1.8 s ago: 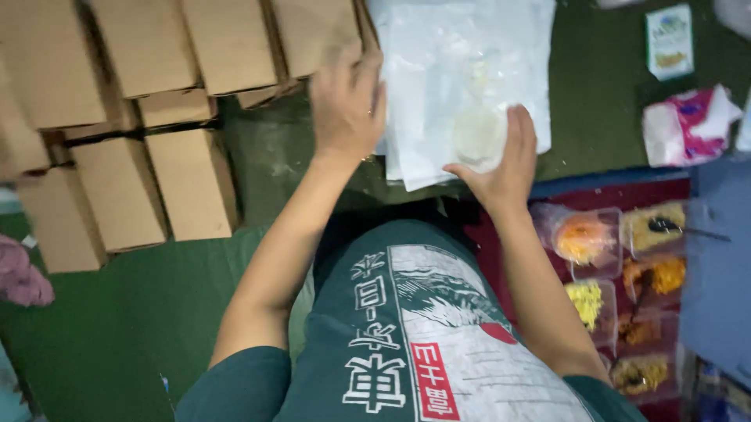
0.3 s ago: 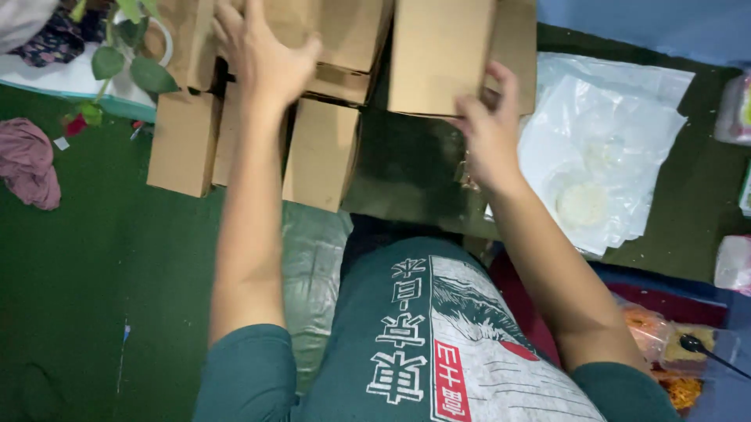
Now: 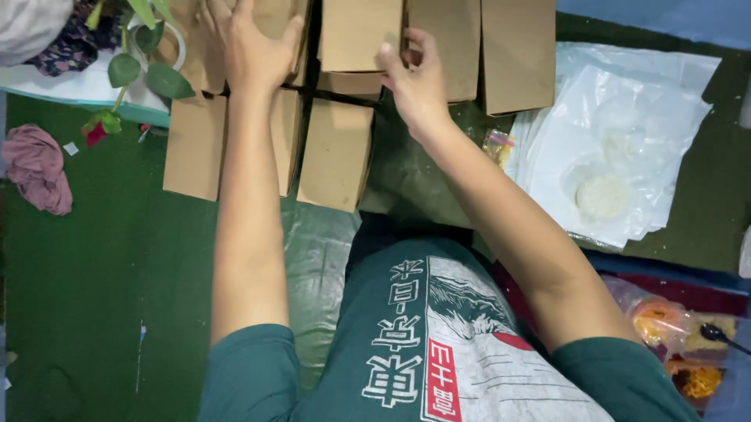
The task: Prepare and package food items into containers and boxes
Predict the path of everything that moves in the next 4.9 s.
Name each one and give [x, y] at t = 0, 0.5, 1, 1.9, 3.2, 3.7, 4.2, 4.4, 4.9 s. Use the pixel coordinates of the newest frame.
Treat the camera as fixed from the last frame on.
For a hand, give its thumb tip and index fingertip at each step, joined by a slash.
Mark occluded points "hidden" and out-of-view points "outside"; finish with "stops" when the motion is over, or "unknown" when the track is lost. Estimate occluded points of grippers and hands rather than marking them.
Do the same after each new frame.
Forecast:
brown cardboard box: [446, 45] [446, 45] [461, 45] hidden hidden hidden hidden hidden hidden
brown cardboard box: [519, 53] [519, 54] [535, 42] [329, 44] hidden hidden hidden hidden hidden
brown cardboard box: [336, 154] [336, 154] [336, 154] [336, 154] [380, 69] [332, 26] stops
left hand: [297, 15]/outside [469, 96]/[435, 62] [492, 96]/[451, 44] unknown
right hand: [385, 48]/[402, 33] [524, 69]/[549, 49] [540, 60]/[557, 45] [385, 7]/outside [414, 42]/outside [409, 61]/[445, 13] [385, 60]/[397, 21] [412, 112]/[428, 81] [523, 213]/[523, 200]

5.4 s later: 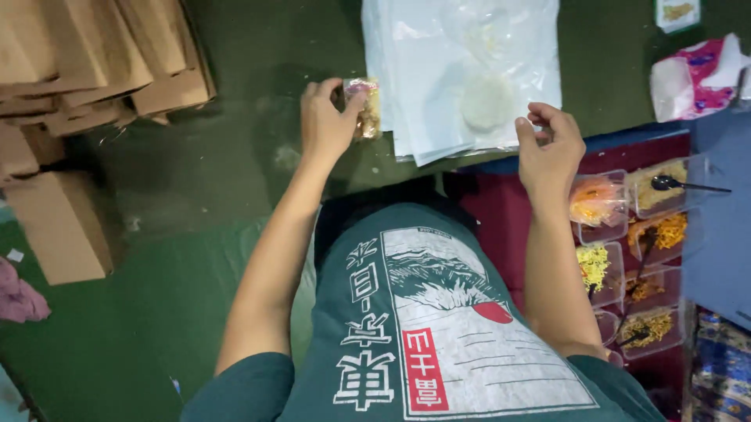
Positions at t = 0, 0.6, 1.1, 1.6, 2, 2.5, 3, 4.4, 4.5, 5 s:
small clear snack bag: [363, 108] [336, 93] [325, 87] [308, 63] [291, 71] stops
stack of white wrapping sheets: [460, 64] [463, 67] [455, 58] [456, 54] [436, 56] [412, 71] [411, 73] [405, 80] stops
clear plastic cup with white scraps: [490, 29] [490, 29] [490, 29] [490, 29] [490, 29] [490, 29] [490, 29] [593, 42] [591, 42] [586, 39]
clear plastic rice mold cup: [485, 102] [485, 102] [485, 102] [485, 102] [485, 102] [485, 102] [485, 102] [435, 100] [433, 96] [442, 92]
round portion of white rice: [485, 103] [485, 103] [485, 103] [485, 103] [485, 103] [485, 103] [485, 103] [435, 100] [433, 96] [439, 92]
left hand: [362, 100]/[342, 87] [316, 72]/[320, 79] [298, 74]/[283, 45] [337, 92]/[340, 69] [377, 96]/[360, 76] [358, 113]/[323, 85] [357, 110]/[328, 83] [401, 93]/[405, 113] [399, 91]/[403, 113] [406, 94]/[416, 92]
right hand: [520, 123]/[530, 108] [529, 115]/[537, 97] [531, 61]/[552, 50] [523, 57]/[522, 50] [496, 69]/[503, 65] [476, 81]/[488, 69] [497, 94]/[509, 74] [607, 61]/[599, 63] [610, 58]/[609, 59] [483, 103]/[486, 83]

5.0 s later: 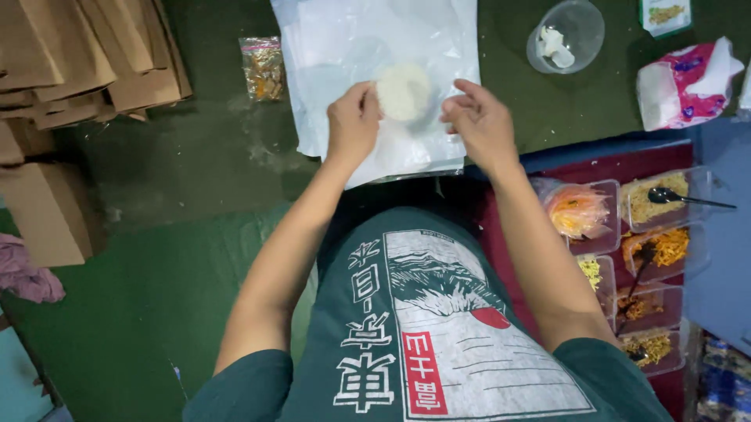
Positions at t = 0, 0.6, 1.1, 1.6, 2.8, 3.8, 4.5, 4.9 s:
clear plastic rice mold cup: [405, 93] [472, 77] [364, 88] [368, 78] [442, 80] [534, 108] stops
round portion of white rice: [404, 93] [470, 77] [360, 90] [367, 80] [377, 79] stops
left hand: [371, 94]/[383, 92] [353, 109]/[339, 65] [353, 128]/[333, 69] [355, 121]/[323, 66] [361, 125]/[346, 85] [333, 54]/[361, 13] [310, 24]/outside [386, 151]/[343, 89]
right hand: [449, 104]/[456, 84] [509, 86]/[493, 43] [362, 106]/[356, 73] [366, 109]/[379, 50] [409, 92]/[455, 34] [409, 51]/[393, 20] [422, 14]/outside [404, 132]/[428, 86]

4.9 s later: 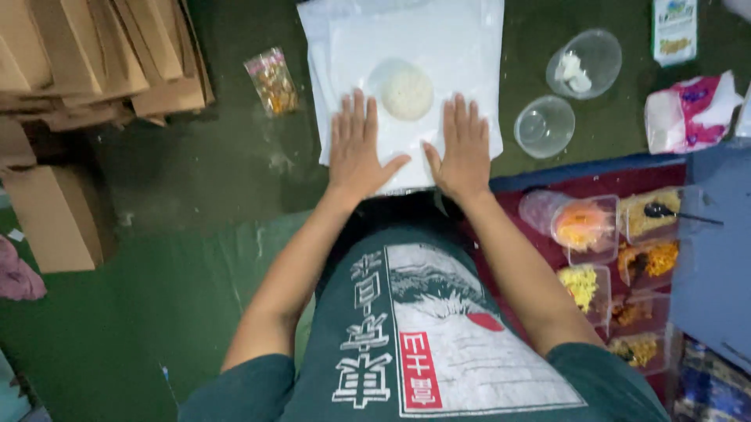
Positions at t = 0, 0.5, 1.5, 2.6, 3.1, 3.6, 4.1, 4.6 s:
single white wrapping sheet: [411, 94] [411, 94] [411, 94] [414, 90] [417, 84] [412, 70] stops
left hand: [408, 162]/[369, 99] [379, 176]/[349, 118] [354, 149]/[329, 108] [378, 168]/[375, 171] [394, 169]/[371, 153] [388, 121]/[386, 116] [372, 84]/[368, 77] [365, 66]/[354, 62]
right hand: [426, 144]/[452, 100] [436, 150]/[463, 111] [459, 130]/[486, 96] [428, 170]/[429, 162] [428, 144]/[425, 141] [437, 113]/[431, 106] [458, 78]/[460, 71] [413, 110]/[405, 80]

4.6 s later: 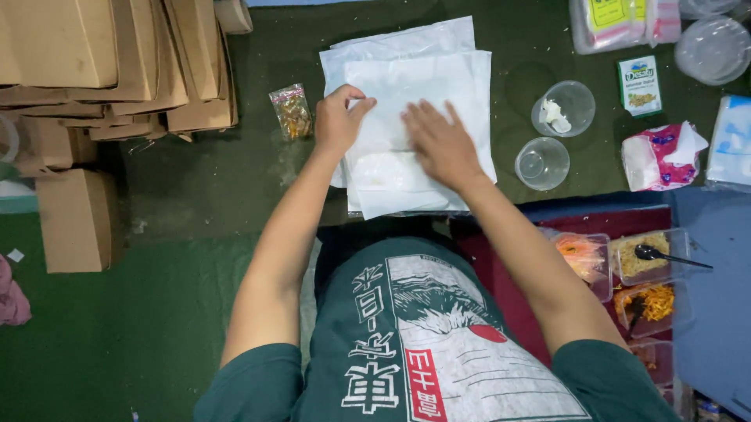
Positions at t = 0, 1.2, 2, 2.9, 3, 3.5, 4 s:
single white wrapping sheet: [415, 105] [417, 101] [417, 102] [412, 114] [415, 118] [418, 133] [412, 133]
left hand: [374, 100]/[365, 97] [385, 81]/[392, 60] [393, 74]/[392, 72] [390, 102]/[408, 94] [391, 108]/[401, 107] [406, 129]/[404, 130] [402, 130]/[406, 121]
right hand: [414, 136]/[408, 109] [413, 154]/[400, 127] [410, 156]/[400, 127] [423, 126]/[423, 91] [429, 119]/[423, 91] [437, 128]/[430, 126] [409, 151]/[406, 113]

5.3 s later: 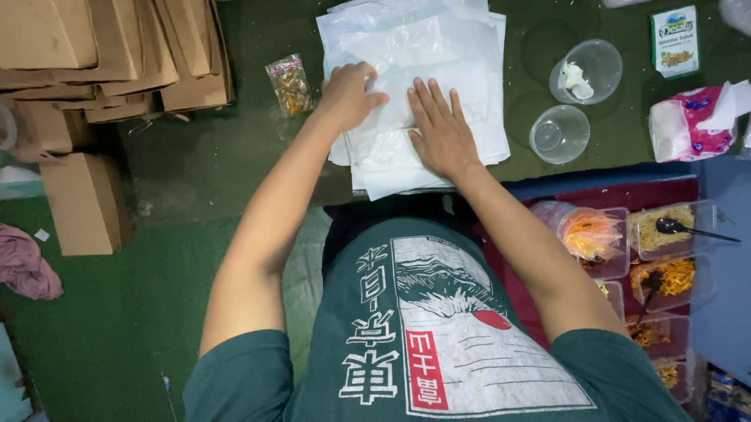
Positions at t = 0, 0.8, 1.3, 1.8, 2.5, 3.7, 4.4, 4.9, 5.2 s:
single white wrapping sheet: [408, 103] [410, 101] [410, 100] [415, 100] [432, 102] [419, 108] [436, 95] [438, 99] [430, 100]
left hand: [386, 95]/[374, 82] [379, 102]/[344, 79] [369, 103]/[347, 101] [377, 101]/[367, 101] [427, 104]/[415, 85] [408, 127]/[411, 119] [420, 130]/[424, 121] [417, 122]/[418, 126] [413, 123]/[420, 123]
right hand: [410, 131]/[411, 91] [411, 130]/[413, 89] [414, 132]/[414, 93] [415, 128]/[415, 101] [453, 100]/[441, 84] [405, 106]/[391, 97] [442, 85]/[446, 68] [457, 85]/[488, 87] [436, 85]/[453, 87]

